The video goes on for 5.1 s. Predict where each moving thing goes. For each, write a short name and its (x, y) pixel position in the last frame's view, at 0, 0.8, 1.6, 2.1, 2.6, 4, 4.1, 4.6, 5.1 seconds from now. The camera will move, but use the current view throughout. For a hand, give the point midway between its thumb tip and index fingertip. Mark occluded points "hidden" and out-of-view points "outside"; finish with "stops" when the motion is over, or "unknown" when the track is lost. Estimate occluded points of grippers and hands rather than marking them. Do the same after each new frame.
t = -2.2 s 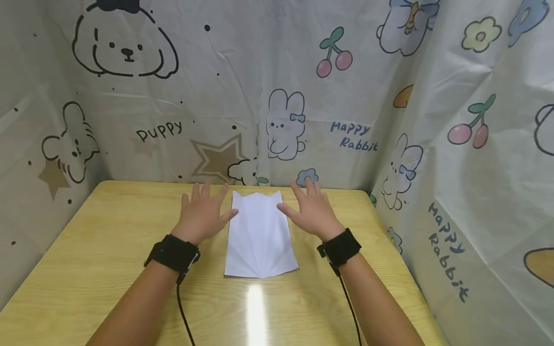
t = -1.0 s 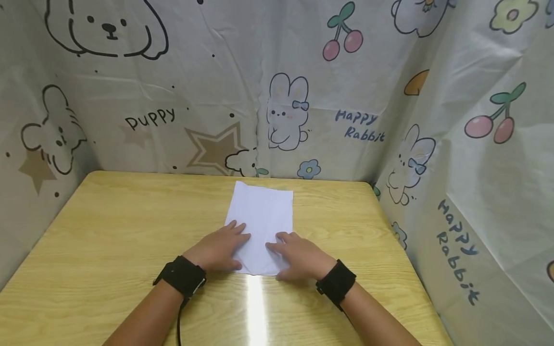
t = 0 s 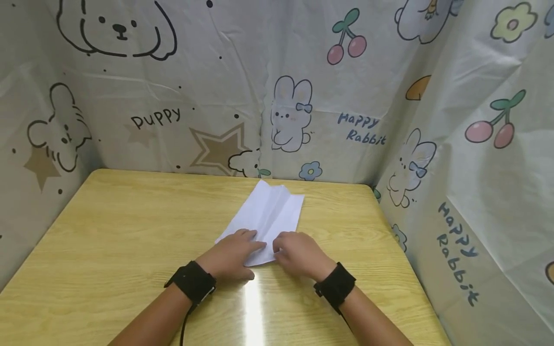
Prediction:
white sheet of paper: (266, 223) (271, 217) (284, 238) (271, 232) (271, 239) (279, 236) (279, 237) (276, 238) (276, 233)
left hand: (255, 254) (244, 232) (247, 228) (229, 211) (231, 238) (243, 237) (243, 237) (237, 244) (239, 224)
right hand: (269, 251) (271, 243) (285, 215) (294, 215) (293, 219) (272, 234) (282, 233) (294, 235) (299, 219)

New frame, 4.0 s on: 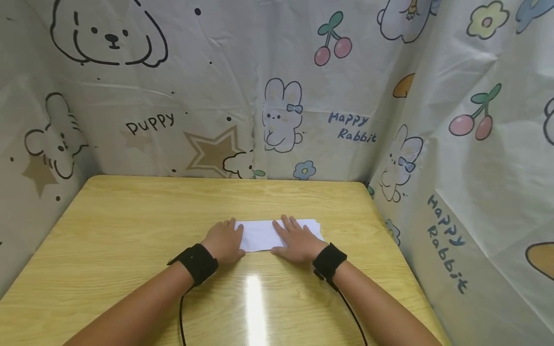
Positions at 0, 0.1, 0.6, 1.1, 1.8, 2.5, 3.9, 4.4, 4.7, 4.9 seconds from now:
white sheet of paper: (274, 235) (274, 235) (271, 236) (270, 231) (268, 227) (263, 221) (268, 217) stops
left hand: (239, 237) (239, 237) (233, 243) (235, 223) unknown
right hand: (267, 233) (277, 232) (289, 234) (293, 217) (262, 250) (261, 246) (250, 234) (251, 237) (249, 242) (248, 245)

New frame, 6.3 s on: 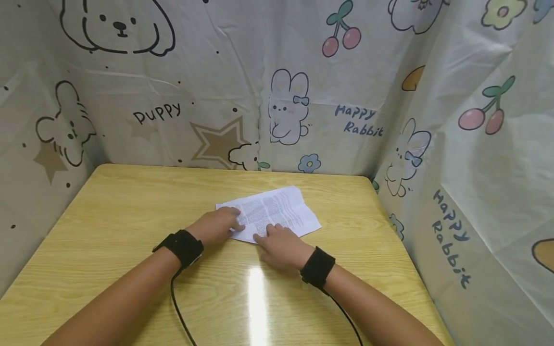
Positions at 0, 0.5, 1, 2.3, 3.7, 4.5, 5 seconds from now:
white sheet of paper: (270, 212) (278, 224) (278, 241) (263, 267) (280, 254) (291, 223) (291, 218)
left hand: (235, 227) (236, 228) (239, 239) (242, 225) (243, 226) (243, 235) (245, 232)
right hand: (253, 242) (254, 260) (274, 213) (253, 222) (278, 231) (269, 236) (269, 229)

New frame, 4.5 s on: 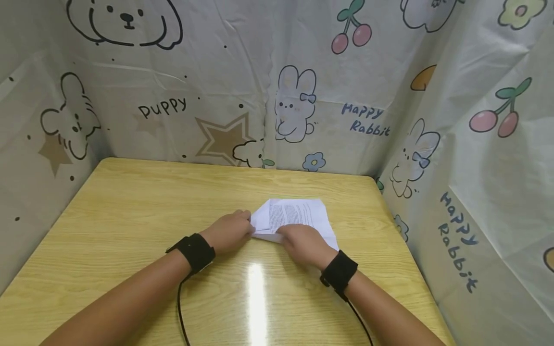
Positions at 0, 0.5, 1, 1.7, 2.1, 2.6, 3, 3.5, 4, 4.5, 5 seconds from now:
white sheet of paper: (295, 222) (295, 217) (299, 219) (273, 272) (254, 264) (246, 259) (233, 250) (228, 221) (231, 221) stops
left hand: (247, 232) (249, 230) (252, 228) (258, 236) (257, 231) (256, 226) (256, 230) (257, 229) (251, 229) (242, 224) (240, 239)
right hand: (273, 235) (273, 227) (272, 229) (261, 257) (253, 264) (282, 224) (277, 229) (275, 228) (275, 226) (278, 231) (287, 232)

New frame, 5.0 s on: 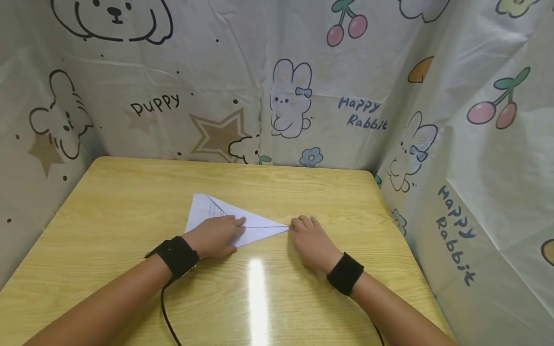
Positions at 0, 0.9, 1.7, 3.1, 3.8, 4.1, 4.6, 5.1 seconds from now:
white sheet of paper: (229, 221) (232, 233) (243, 230) (238, 216) (246, 218) (249, 222) (250, 216) (249, 216)
left hand: (237, 236) (242, 242) (236, 229) (246, 225) (232, 214) (234, 214) (235, 211) (232, 210)
right hand: (284, 229) (268, 239) (267, 229) (256, 238) (289, 246) (288, 234) (282, 211) (282, 213)

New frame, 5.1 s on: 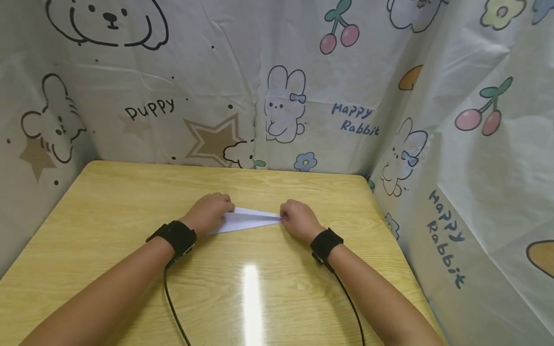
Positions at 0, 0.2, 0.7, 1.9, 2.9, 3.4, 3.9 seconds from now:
white sheet of paper: (243, 220) (243, 218) (237, 215) (236, 217) (264, 200) (268, 218) (270, 227)
left hand: (226, 214) (229, 219) (243, 229) (241, 229) (249, 185) (224, 192) (222, 218)
right hand: (276, 217) (276, 219) (271, 227) (284, 233) (270, 198) (278, 211) (278, 216)

